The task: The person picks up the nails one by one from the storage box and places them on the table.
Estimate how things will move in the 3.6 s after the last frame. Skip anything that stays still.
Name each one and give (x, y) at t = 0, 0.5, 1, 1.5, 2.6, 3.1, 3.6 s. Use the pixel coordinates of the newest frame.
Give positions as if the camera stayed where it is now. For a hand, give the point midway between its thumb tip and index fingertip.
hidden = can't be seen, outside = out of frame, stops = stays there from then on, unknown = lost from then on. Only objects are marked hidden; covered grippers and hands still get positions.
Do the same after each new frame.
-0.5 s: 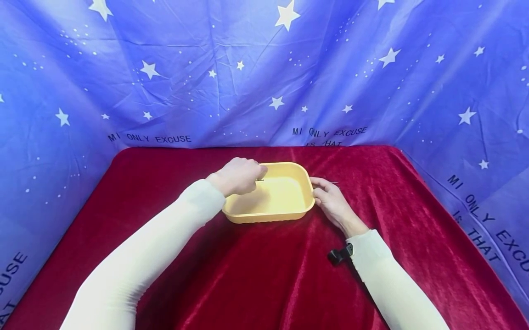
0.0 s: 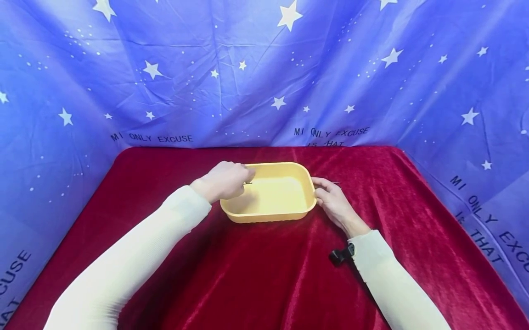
small metal nail: (247, 183) (233, 185) (220, 187) (208, 196) (209, 206) (210, 208) hidden
left hand: (247, 182) (233, 185) (218, 188) (207, 196) (208, 208) (209, 210) unknown

